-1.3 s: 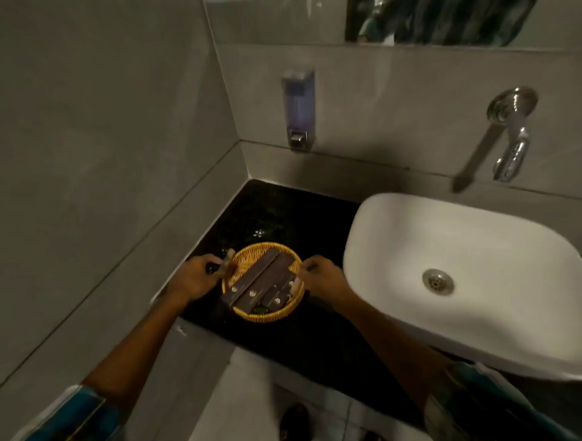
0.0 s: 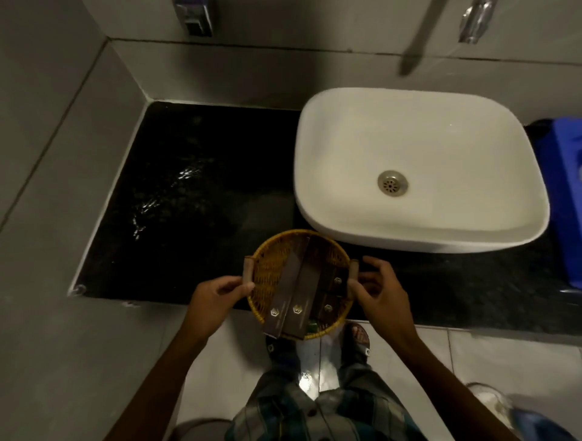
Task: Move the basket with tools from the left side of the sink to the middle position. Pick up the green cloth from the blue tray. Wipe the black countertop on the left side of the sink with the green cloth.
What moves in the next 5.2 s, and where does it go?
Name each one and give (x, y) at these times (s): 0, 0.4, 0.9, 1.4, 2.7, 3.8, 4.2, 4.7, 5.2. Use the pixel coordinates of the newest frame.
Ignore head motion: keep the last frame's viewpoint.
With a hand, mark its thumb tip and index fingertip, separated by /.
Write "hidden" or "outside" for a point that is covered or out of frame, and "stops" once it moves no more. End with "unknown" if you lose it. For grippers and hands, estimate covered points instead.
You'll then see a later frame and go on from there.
folded green cloth: hidden outside outside outside (120, 244) (145, 210) (191, 186) (171, 256) (200, 239)
left hand: (250, 288)/(250, 280) (385, 209)/(380, 195) outside outside (151, 244)/(120, 225) (166, 208)/(150, 192) (221, 196)/(212, 178) (149, 205)/(147, 190) (154, 204)/(148, 191)
right hand: (351, 280)/(363, 258) (523, 228)/(530, 213) outside outside (241, 179)/(261, 164) (254, 178)/(275, 165) (262, 176)/(276, 165) (179, 241)/(195, 216) (188, 254)/(201, 222)

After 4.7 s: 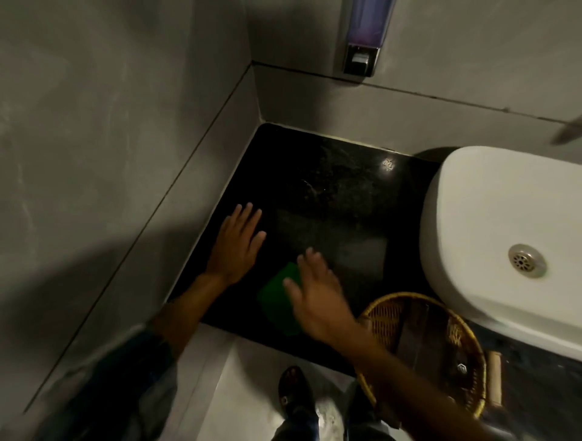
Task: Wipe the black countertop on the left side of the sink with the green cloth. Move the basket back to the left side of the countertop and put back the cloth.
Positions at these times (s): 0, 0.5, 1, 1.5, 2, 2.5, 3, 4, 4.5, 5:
round wicker basket with brown boxes: (424, 356) (424, 356) (424, 356) (424, 356) (424, 356) (424, 356) (395, 350) (296, 277) (298, 270) (298, 270)
folded green cloth: (286, 298) (311, 282) (383, 228) (302, 170) (320, 188) (327, 194) (327, 194) (317, 194) (377, 216) outside
left hand: (262, 233)/(255, 213) (259, 229)/(252, 212) (273, 220)/(262, 199) (273, 223)/(262, 203) (271, 221)/(259, 201) (300, 238)/(296, 222) (363, 328)/(349, 292) (246, 250)/(251, 239) (362, 234)/(342, 191) outside
right hand: (290, 279)/(304, 253) (287, 291)/(305, 259) (359, 233)/(389, 221) (294, 182)/(301, 159) (303, 208)/(307, 183) (447, 306)/(437, 300) (460, 361)/(465, 350) (324, 191)/(334, 171) (389, 212)/(393, 191) outside

